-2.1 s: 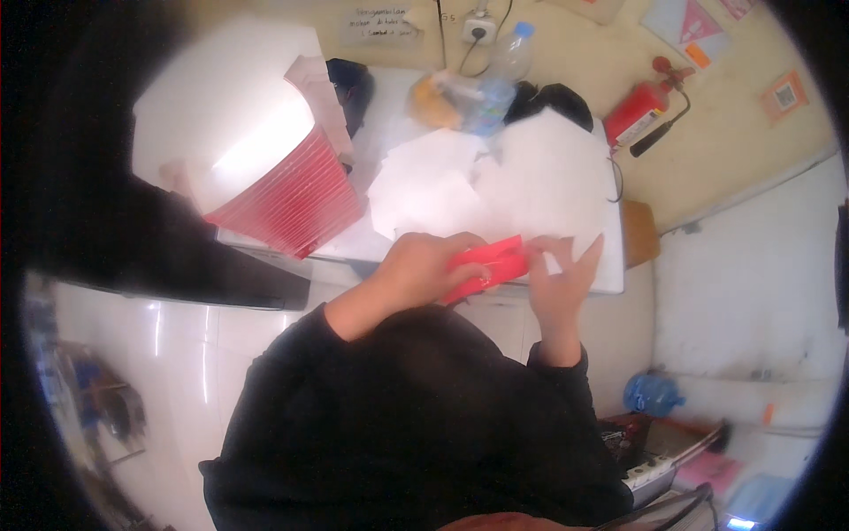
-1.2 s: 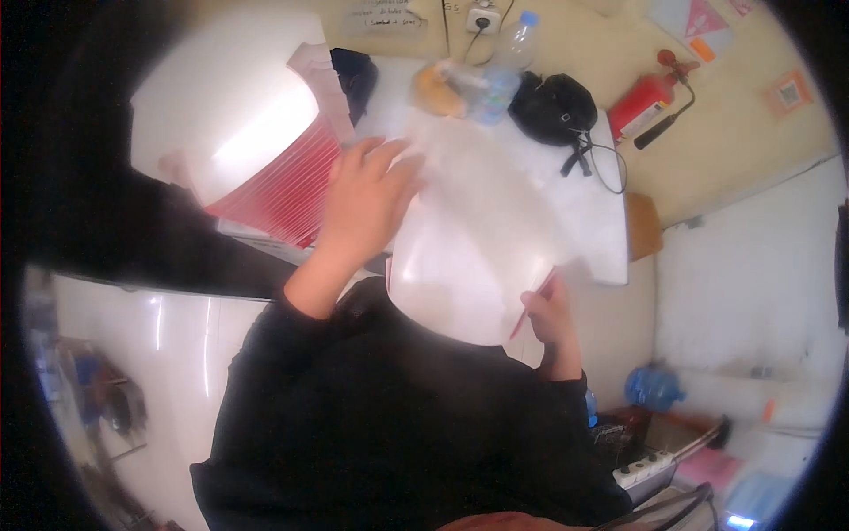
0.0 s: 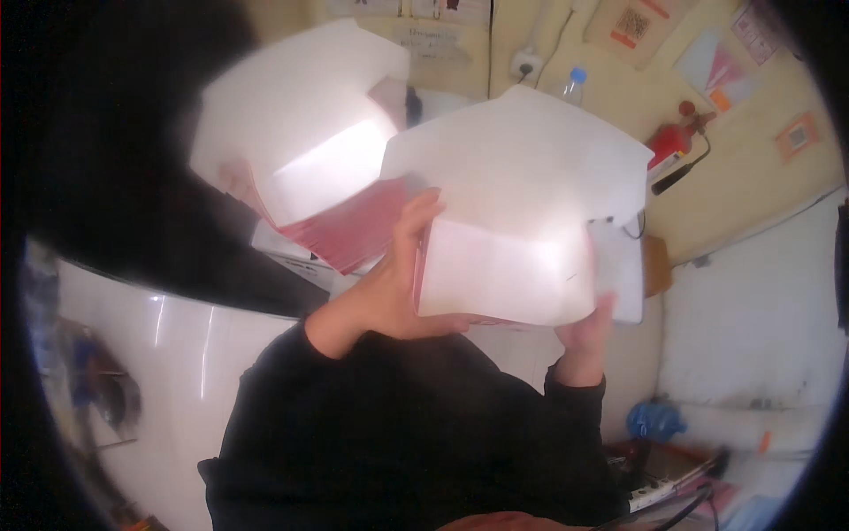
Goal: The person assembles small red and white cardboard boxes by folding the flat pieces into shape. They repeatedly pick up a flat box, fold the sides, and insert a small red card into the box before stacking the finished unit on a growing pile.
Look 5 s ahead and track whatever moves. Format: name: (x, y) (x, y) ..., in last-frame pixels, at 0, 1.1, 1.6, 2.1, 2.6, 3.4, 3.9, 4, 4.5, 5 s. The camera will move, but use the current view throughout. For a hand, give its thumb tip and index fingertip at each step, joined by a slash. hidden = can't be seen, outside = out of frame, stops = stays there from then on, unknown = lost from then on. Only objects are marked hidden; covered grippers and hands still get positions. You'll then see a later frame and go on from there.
red and white cardboard box: (507, 232) (293, 90) (311, 132) (318, 141) (275, 145) (289, 156) (301, 160) (305, 163) (298, 169) (294, 158)
stack of nested red and white boxes: (332, 199) (306, 175) (289, 202) (290, 203) (258, 209) (261, 218) (281, 217) (290, 214) (297, 175) (305, 174)
left hand: (464, 325)/(442, 200) (310, 234)/(302, 215) (303, 237)/(300, 225) (303, 238)/(300, 229) (223, 168)/(182, 144) (267, 181)/(263, 136) (266, 195)/(280, 174) (266, 199)/(282, 179) (292, 231)/(296, 208) (304, 235)/(312, 211)
right hand: (595, 286)/(582, 231) (274, 126)/(304, 126) (303, 196)/(326, 198) (273, 201)/(303, 206) (368, 38)/outside (398, 99)/(393, 83) (419, 141)/(380, 108) (418, 144)/(386, 116) (426, 134)/(398, 154) (406, 145)/(422, 161)

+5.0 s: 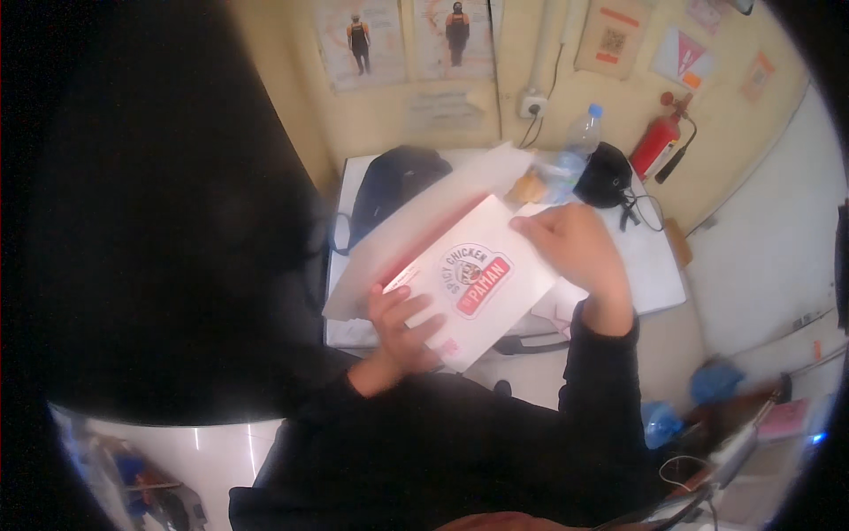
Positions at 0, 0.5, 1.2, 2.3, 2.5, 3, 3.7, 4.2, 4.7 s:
red and white cardboard box: (467, 279) (457, 280) (352, 236) (335, 240) stops
stack of nested red and white boxes: (444, 285) (435, 289) (372, 283) (371, 273) stops
pile of flat white box blanks: (560, 299) (560, 299) (560, 299) (597, 258) (579, 272) (571, 277) (599, 262) (593, 270) (563, 280)
left hand: (442, 344)/(443, 317) (467, 338)/(462, 311) (298, 262)/(308, 256) (514, 315)/(499, 310) (523, 311)/(517, 317) (510, 306)/(502, 318) (525, 318)/(504, 308) (526, 312)/(501, 309) (519, 306)/(485, 315)
right hand: (521, 228)/(530, 239) (530, 216)/(527, 217) (410, 307)/(427, 255) (544, 308)/(542, 296) (584, 243)/(590, 238) (580, 256)/(590, 261) (600, 272)/(595, 263) (592, 273)/(592, 259) (562, 268)/(573, 249)

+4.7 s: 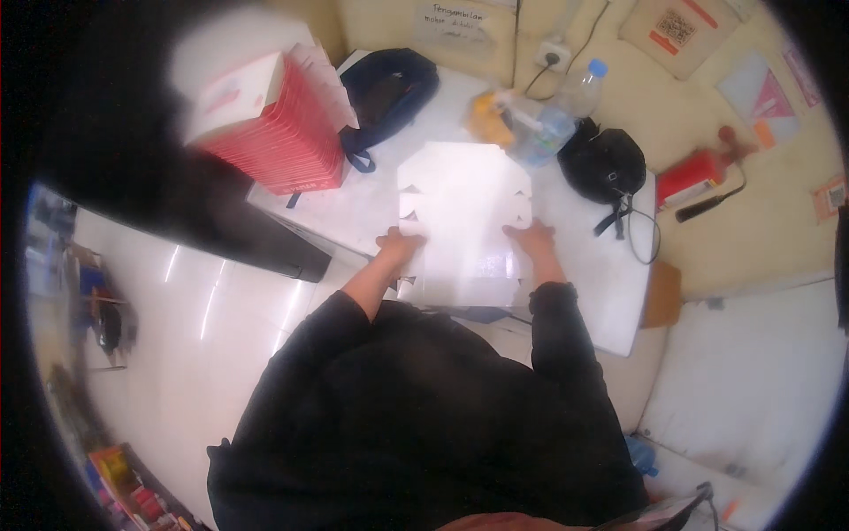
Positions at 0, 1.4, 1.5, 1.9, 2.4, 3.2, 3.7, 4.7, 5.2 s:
pile of flat white box blanks: (464, 226) (479, 223) (481, 210) (487, 186) (461, 188) (476, 188) (460, 212) (497, 235) (497, 235)
red and white cardboard box: hidden hidden hidden hidden hidden hidden hidden (437, 239) (422, 211)
left hand: (426, 237)/(398, 232) (422, 214)/(402, 195) (425, 210)/(407, 193) (418, 209)/(409, 190) (417, 208)/(409, 196) (439, 241)/(437, 227) (441, 219)/(442, 235) (432, 250)/(440, 237) (407, 207)/(410, 209)
right hand: (503, 229)/(532, 221) (525, 239)/(528, 238) (529, 236)/(532, 235) (529, 232)/(545, 221) (499, 268)/(515, 244) (491, 235)/(521, 203) (492, 180)/(494, 174) (450, 261)/(451, 261) (432, 270)/(434, 245)

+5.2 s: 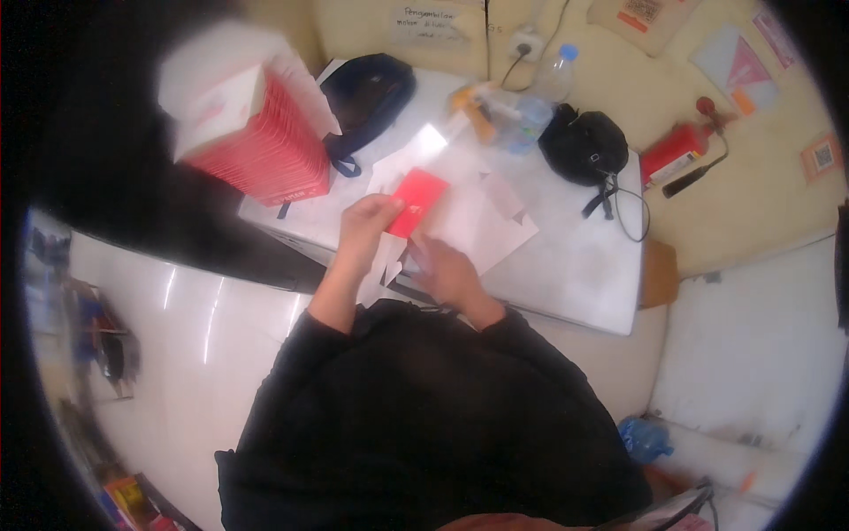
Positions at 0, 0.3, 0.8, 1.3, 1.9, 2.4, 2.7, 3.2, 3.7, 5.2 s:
red and white cardboard box: (411, 206) (410, 201) (460, 244) (462, 254) (465, 221) (463, 192) (501, 247) (480, 262) (477, 279) (451, 273)
left hand: (396, 203)/(399, 205) (376, 203)/(385, 204) (451, 249)/(454, 249) (465, 273)/(473, 269) (449, 210)/(465, 200) (482, 239)/(498, 226) (470, 268)/(475, 258) (464, 287)/(470, 279) (461, 304)/(471, 304) (411, 221)/(417, 195)
right hand: (426, 265)/(426, 240) (466, 267)/(464, 253) (540, 251)/(549, 235) (490, 272)/(491, 258) (509, 311)/(481, 266) (480, 262)/(499, 219) (562, 225)/(554, 202) (496, 274)/(489, 272) (492, 293)/(492, 289) (498, 290)/(505, 253)

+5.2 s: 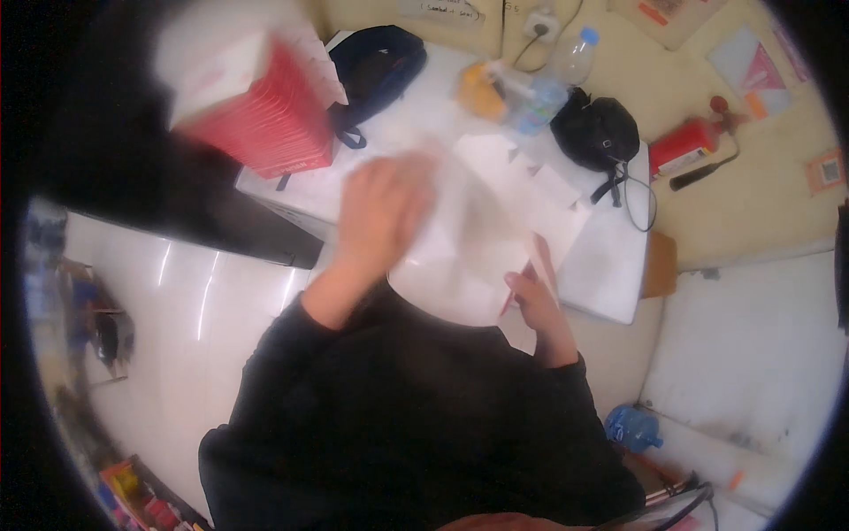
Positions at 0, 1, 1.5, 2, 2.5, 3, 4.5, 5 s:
red and white cardboard box: (464, 252) (457, 244) (441, 228) (369, 159) (385, 169) stops
red and white cardboard box: hidden hidden hidden hidden (503, 236) (490, 215) (491, 194) (481, 166)
left hand: (422, 195)/(430, 168) (412, 327)/(394, 200) (400, 294)/(367, 190) (383, 203)/(332, 170) (388, 219)/(347, 195) (482, 247)/(489, 217) (500, 179)/(518, 172) (517, 220)/(525, 198)
right hand: (509, 272)/(515, 234) (536, 240)/(512, 213) (483, 293)/(520, 197) (500, 272)/(505, 252) (524, 244)/(521, 245) (516, 264)/(514, 257) (535, 280)/(525, 232) (516, 235)/(533, 198)

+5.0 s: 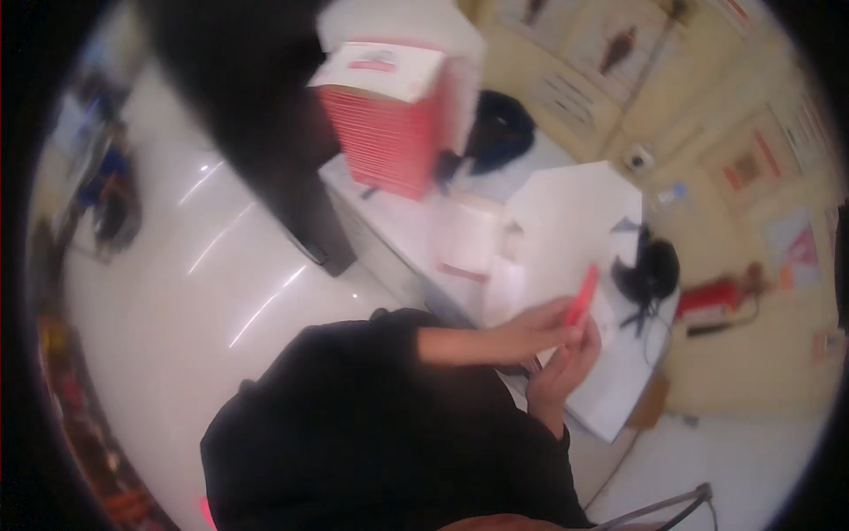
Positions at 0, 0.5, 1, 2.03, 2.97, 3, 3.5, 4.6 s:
red and white cardboard box: (470, 236) (470, 236) (470, 236) (470, 236) (470, 236) (470, 236) (452, 247) (448, 236)
red and white cardboard box: (564, 272) (559, 328) (552, 299) (553, 333) (525, 282) (523, 280) (460, 217) (459, 221)
left hand: (575, 327)/(585, 311) (523, 353)/(527, 336) (542, 368)/(549, 354) (479, 344)/(504, 272) (525, 316)/(518, 242) (524, 316)/(521, 242) (434, 284)/(446, 275) (425, 272)/(429, 269)
right hand: (568, 338)/(592, 314) (563, 352)/(571, 347) (553, 350)/(575, 339) (580, 364)/(576, 337) (524, 306)/(533, 284) (516, 302)/(522, 288) (446, 252)/(445, 253) (436, 262)/(436, 261)

